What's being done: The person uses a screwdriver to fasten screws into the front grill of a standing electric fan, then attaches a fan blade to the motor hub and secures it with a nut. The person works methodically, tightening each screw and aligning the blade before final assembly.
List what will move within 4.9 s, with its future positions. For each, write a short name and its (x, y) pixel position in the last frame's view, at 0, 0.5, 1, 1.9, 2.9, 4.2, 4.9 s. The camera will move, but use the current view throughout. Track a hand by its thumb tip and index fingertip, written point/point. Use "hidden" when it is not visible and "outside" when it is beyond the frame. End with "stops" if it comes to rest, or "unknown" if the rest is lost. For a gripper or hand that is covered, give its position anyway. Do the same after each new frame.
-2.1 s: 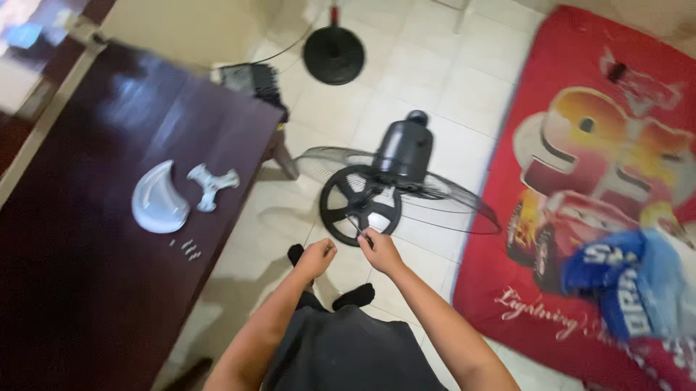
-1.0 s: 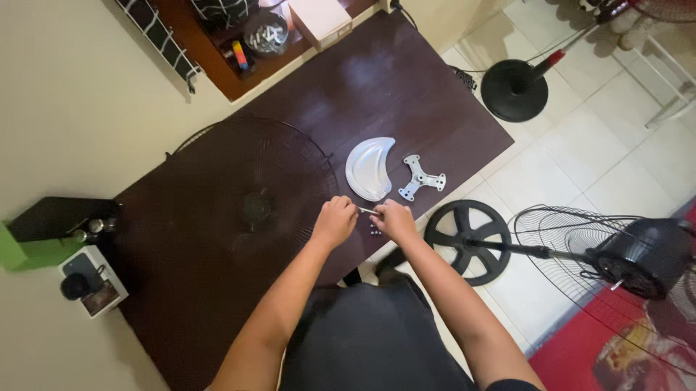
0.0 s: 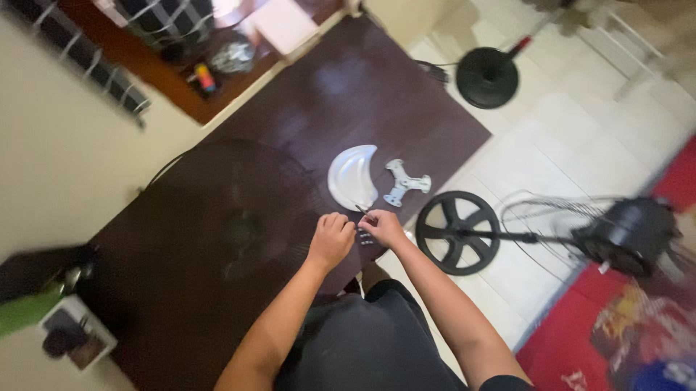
screwdriver with amber handle: (368, 217) (458, 260) (551, 296) (567, 276) (574, 266) (573, 260) (569, 258)
black standing fan with rear wire grille: (614, 248) (614, 248) (614, 248) (602, 250) (593, 245) stops
small silver screw: (357, 227) (455, 262) (546, 296) hidden hidden hidden hidden
left hand: (354, 233)/(352, 228) (451, 270)/(452, 264) (543, 300)/(543, 295) (560, 237)/(558, 237) (557, 237)/(558, 238) (565, 238)/(567, 238) (570, 236)/(570, 241)
right hand: (360, 225)/(364, 224) (447, 264)/(448, 264) (542, 296)/(539, 295) (564, 278)/(562, 277) (566, 269)/(563, 271) (566, 257)/(565, 263) (567, 256)/(562, 260)

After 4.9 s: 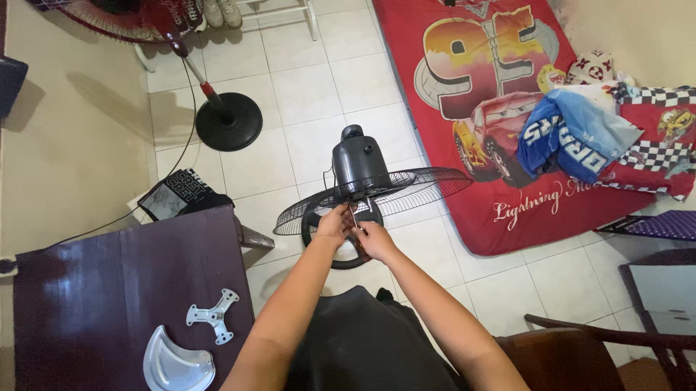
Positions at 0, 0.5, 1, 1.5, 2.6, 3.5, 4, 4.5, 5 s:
left hand: (345, 205)/(350, 206) (348, 204)/(352, 206) (345, 206)/(349, 206) (339, 206)/(353, 205) (330, 196)/(353, 199) (332, 200)/(352, 200) stops

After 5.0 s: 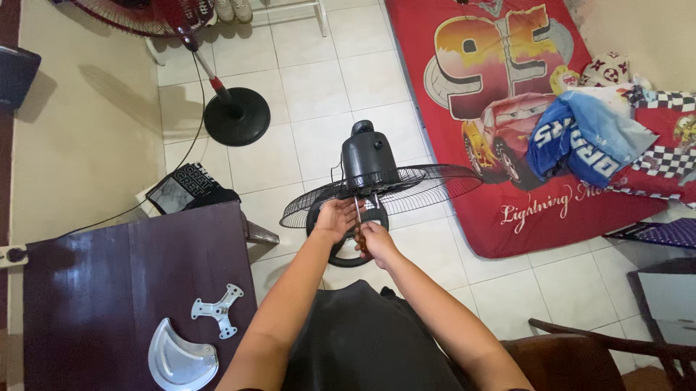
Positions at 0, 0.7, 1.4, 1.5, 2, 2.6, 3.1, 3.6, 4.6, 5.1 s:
screwdriver with amber handle: (360, 229) (363, 229) (364, 228) (364, 228) (362, 226) (363, 225) (366, 220) (369, 220) (370, 217) (372, 211)
left hand: (342, 201)/(358, 198) (342, 202)/(359, 199) (342, 201)/(360, 200) (343, 202)/(360, 200) (347, 204)/(360, 199) (340, 236)/(343, 226) (303, 209)/(290, 180) (303, 211)/(316, 192) (304, 216)/(316, 198) (306, 220)/(318, 201)
right hand: (362, 225)/(357, 231) (367, 225)/(362, 228) (368, 221)/(360, 230) (370, 221)/(362, 229) (358, 232)/(362, 234) (366, 226)/(359, 229) (363, 225)/(364, 229) (374, 218)/(366, 224) (373, 215)/(364, 219) (373, 211)/(368, 211)

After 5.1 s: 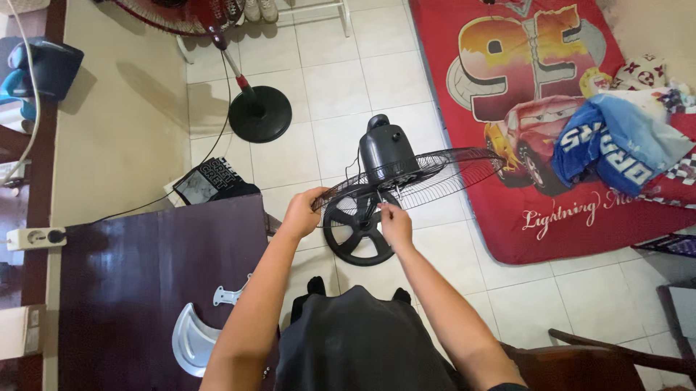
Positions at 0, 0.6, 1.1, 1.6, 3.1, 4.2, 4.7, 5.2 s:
screwdriver with amber handle: (383, 204) (382, 206) (381, 205) (380, 208) (242, 313) (226, 299) (300, 293) (347, 284)
three-armed metal blade hub: (228, 295) (228, 295) (228, 295) (228, 295) (228, 295) (226, 312) (279, 326) (327, 314)
black standing fan with rear wire grille: (391, 175) (390, 172) (390, 172) (389, 177) (368, 194) stops
left hand: (317, 209)/(330, 191) (314, 213)/(330, 193) (315, 211)/(329, 191) (320, 216)/(328, 195) (249, 363)/(242, 352) (192, 370)/(190, 358) (269, 346)/(258, 326) (325, 331)/(322, 317)
right hand: (383, 204)/(379, 204) (384, 204)/(375, 208) (384, 206)/(376, 210) (383, 210)/(375, 215) (248, 317)/(249, 313) (230, 310)/(238, 301) (291, 310)/(295, 314) (337, 295)/(345, 309)

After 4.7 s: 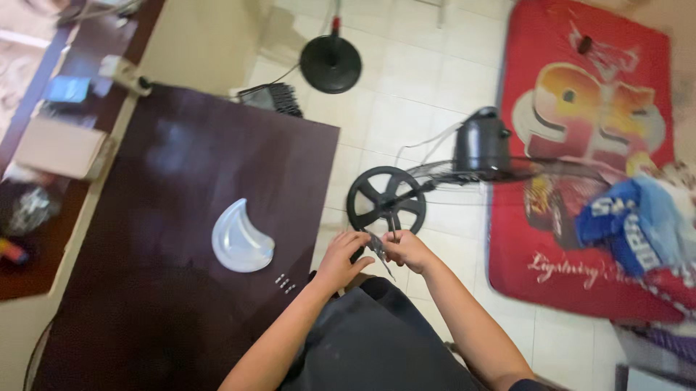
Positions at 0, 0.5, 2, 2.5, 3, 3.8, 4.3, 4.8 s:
screwdriver with amber handle: (394, 231) (440, 241) hidden hidden (524, 215) (514, 214) (498, 213) (502, 212)
three-armed metal blade hub: (377, 250) (423, 257) (514, 221) (499, 218) (493, 212) (476, 213) (473, 207) (478, 204)
black standing fan with rear wire grille: (482, 168) (482, 168) (473, 180) (465, 182) (464, 184) (485, 178) stops
left hand: (372, 262)/(370, 240) (425, 270)/(424, 258) (463, 193)/(464, 193) (455, 194)/(459, 193) (456, 195)/(457, 194) (477, 223)/(469, 213) (470, 208)/(467, 204) (470, 207)/(467, 203)
right hand: (380, 243)/(382, 248) (429, 247)/(430, 262) (525, 224)/(521, 219) (511, 219)/(508, 215) (508, 214)/(507, 210) (496, 216)/(494, 213) (487, 215)/(486, 210) (490, 211)/(488, 205)

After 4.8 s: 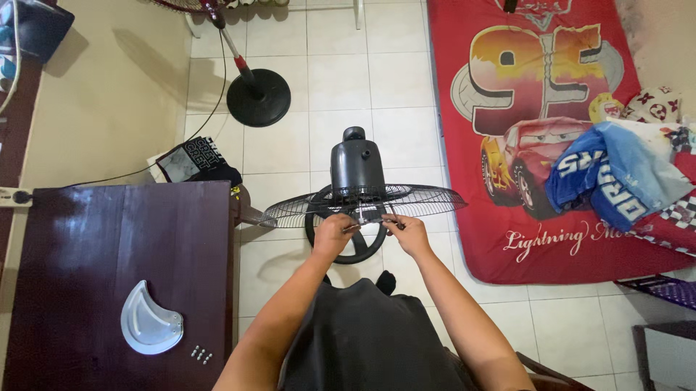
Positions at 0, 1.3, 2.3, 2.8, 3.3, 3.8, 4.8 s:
left hand: (357, 228)/(355, 225) (367, 229)/(364, 208) (369, 226)/(366, 202) (369, 225)/(368, 208) (368, 227)/(366, 204) (368, 221)/(368, 202) (366, 225)/(366, 209)

